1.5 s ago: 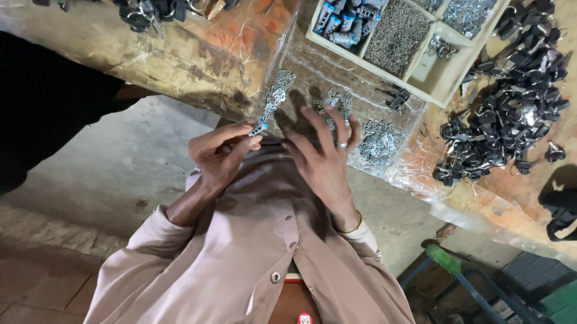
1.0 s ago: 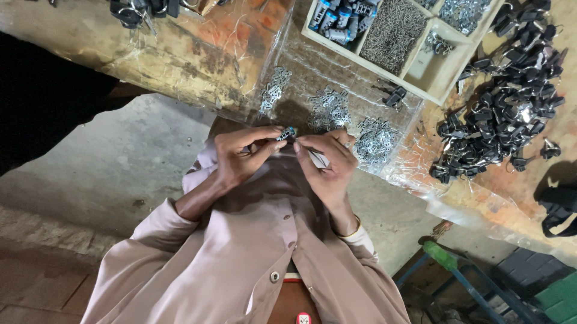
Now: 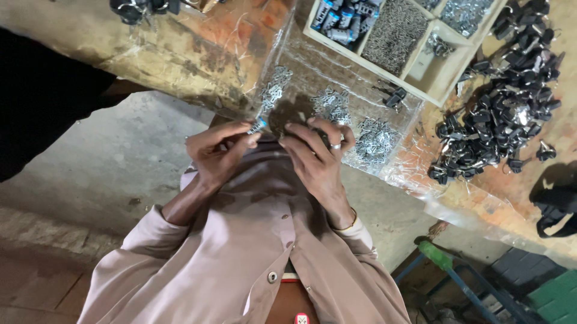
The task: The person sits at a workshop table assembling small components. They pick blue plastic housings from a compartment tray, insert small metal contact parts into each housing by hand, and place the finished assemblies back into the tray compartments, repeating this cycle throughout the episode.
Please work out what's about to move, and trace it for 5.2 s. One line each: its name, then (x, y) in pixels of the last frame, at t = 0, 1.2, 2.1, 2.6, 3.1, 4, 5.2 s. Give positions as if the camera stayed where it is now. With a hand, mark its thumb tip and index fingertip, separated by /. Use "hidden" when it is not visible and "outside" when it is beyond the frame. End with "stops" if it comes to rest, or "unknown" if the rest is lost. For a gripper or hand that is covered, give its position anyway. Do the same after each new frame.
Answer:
blue-capped lock cylinder: (258, 126) (296, 139) (295, 142) (297, 141) (300, 145) (294, 138) (300, 136)
left hand: (252, 137)/(246, 127) (286, 148)/(288, 136) (288, 152)/(286, 139) (288, 150)/(287, 137) (289, 152)/(289, 142) (285, 146)/(284, 133) (288, 145)/(290, 132)
right hand: (286, 146)/(286, 139) (303, 150)/(316, 139) (317, 166)/(326, 158) (301, 155)/(305, 150) (299, 157)/(308, 146) (298, 149)/(307, 143) (303, 149)/(309, 142)

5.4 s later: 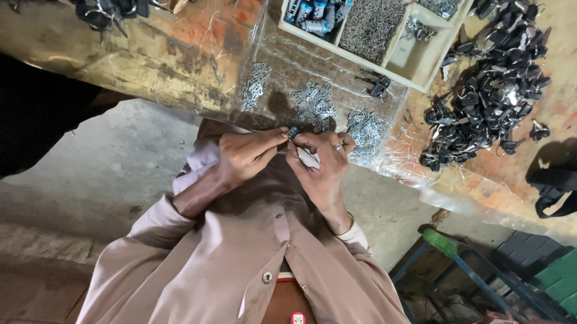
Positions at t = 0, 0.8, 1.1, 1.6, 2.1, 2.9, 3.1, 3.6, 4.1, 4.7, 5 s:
blue-capped lock cylinder: (293, 133) (295, 145) (293, 142) (322, 150) hidden hidden hidden hidden hidden hidden hidden
black-headed keys on a ring: (378, 86) (387, 118) (333, 144) (350, 150) hidden hidden hidden hidden hidden hidden hidden
blue-capped lock cylinder: hidden hidden hidden hidden hidden hidden hidden hidden hidden (341, 42) (356, 40)
black-headed keys on a ring: hidden hidden hidden hidden hidden (470, 93) (420, 94) (387, 84) (392, 86) stops
left hand: (277, 143)/(282, 134) (292, 146)/(294, 136) (289, 142)/(291, 133) (299, 154)/(296, 136) (299, 145)/(297, 132) (314, 31)/(315, 10) (320, 39)/(311, 20) (302, 45)/(295, 23) (302, 46)/(304, 36) (341, 53)/(343, 33) (351, 48)/(358, 25)
right hand: (290, 146)/(301, 136) (378, 120)/(396, 115) (336, 147)/(343, 137) (349, 153)/(342, 141) outside (468, 96)/(465, 86) (415, 95)/(410, 85) (373, 96)/(375, 84) (359, 45)/(365, 33) (369, 38)/(374, 34) (377, 38)/(382, 33)

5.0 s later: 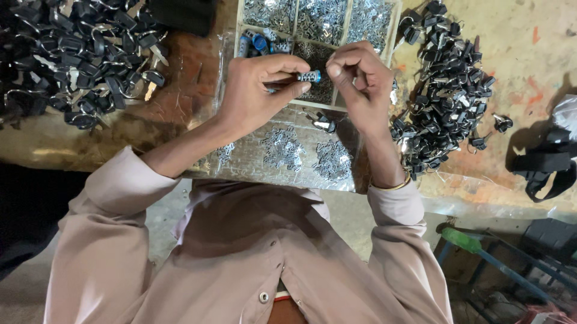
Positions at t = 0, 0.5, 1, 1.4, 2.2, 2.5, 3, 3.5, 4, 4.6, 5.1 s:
blue-capped lock cylinder: (308, 77) (308, 80) (309, 84) (314, 83) (309, 88) (312, 89) (313, 80) (308, 84) (315, 85) (314, 86) (311, 89)
left hand: (306, 85)/(307, 66) (306, 89)/(306, 73) (308, 92)/(306, 76) (308, 95)/(307, 79) (309, 94)/(307, 78) (308, 94)/(307, 80) (306, 87)/(308, 71) (305, 92)/(305, 76) (305, 90)/(305, 78) (305, 91)/(304, 79) (307, 93)/(305, 82)
right hand: (328, 70)/(331, 66) (322, 81)/(320, 72) (322, 82)/(320, 73) (324, 85)/(325, 74) (316, 90)/(314, 82) (320, 97)/(319, 80) (326, 80)/(330, 72) (320, 89)/(321, 78) (327, 85)/(328, 77) (321, 81)/(322, 76) (319, 88)/(321, 79)

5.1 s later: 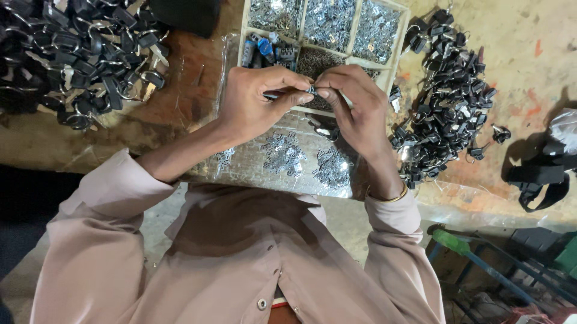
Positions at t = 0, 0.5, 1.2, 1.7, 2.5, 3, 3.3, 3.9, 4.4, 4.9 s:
blue-capped lock cylinder: (311, 90) (314, 89) (314, 77) (247, 100) (256, 167) (260, 167) (238, 165) (268, 170) (275, 171) (276, 171)
left hand: (307, 94)/(305, 83) (305, 94)/(306, 83) (306, 81)/(304, 70) (239, 109)/(229, 92) (253, 177)/(248, 165) (252, 179)/(251, 167) (233, 176)/(229, 166) (261, 180)/(259, 170) (269, 182)/(267, 170) (268, 181)/(265, 170)
right hand: (319, 89)/(321, 80) (325, 90)/(323, 82) (333, 147)/(348, 145) (242, 181)/(247, 160) (273, 173)/(275, 167) (268, 175)/(276, 163) (254, 177)/(245, 157) (296, 173)/(297, 166) (283, 179)/(298, 169) (277, 180)/(285, 173)

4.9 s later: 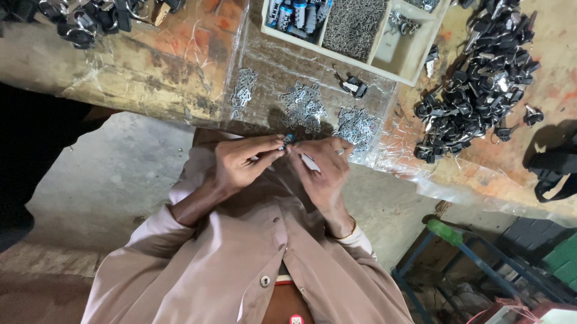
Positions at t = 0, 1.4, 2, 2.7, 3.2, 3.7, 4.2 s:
left hand: (278, 151)/(276, 139) (279, 155)/(283, 146) (279, 154)/(279, 143) (282, 158)/(284, 147) (276, 153)/(275, 142) (277, 149)/(276, 137) (278, 150)/(280, 140)
right hand: (288, 150)/(298, 143) (295, 159)/(301, 152) (310, 163)/(309, 156) (297, 159)/(302, 154) (314, 162)/(327, 149) (299, 159)/(300, 153) (292, 153)/(305, 143)

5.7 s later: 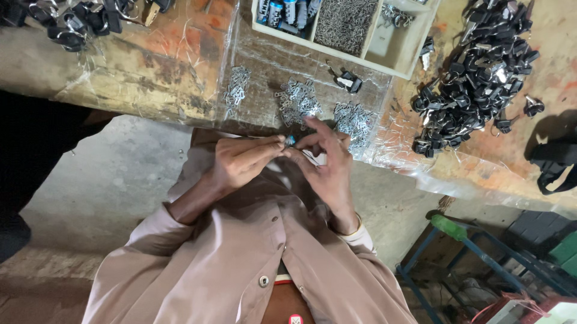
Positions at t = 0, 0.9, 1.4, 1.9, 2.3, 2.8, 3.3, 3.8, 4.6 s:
black-headed keys on a ring: (348, 81) (349, 132) (318, 144) hidden hidden hidden hidden hidden hidden
blue-capped lock cylinder: hidden hidden hidden hidden hidden hidden (316, 2) (334, 14) (337, 38)
black-headed keys on a ring: hidden hidden hidden hidden (426, 70) (417, 84) (388, 98) (358, 86) (355, 98)
left hand: (277, 151)/(280, 145) (283, 141)/(287, 129) (288, 147)/(285, 133) (293, 142)/(288, 127) (289, 142)/(290, 130) (284, 19)/outside (318, 14)/outside (332, 27)/(339, 5) (331, 46)/(333, 26)
right hand: (289, 155)/(308, 125) (342, 133)/(351, 124) (301, 144)/(300, 130) outside (424, 76)/(432, 67) (417, 77)/(424, 70) (392, 97)/(402, 106) (360, 79)/(366, 69) (353, 39)/(356, 31)

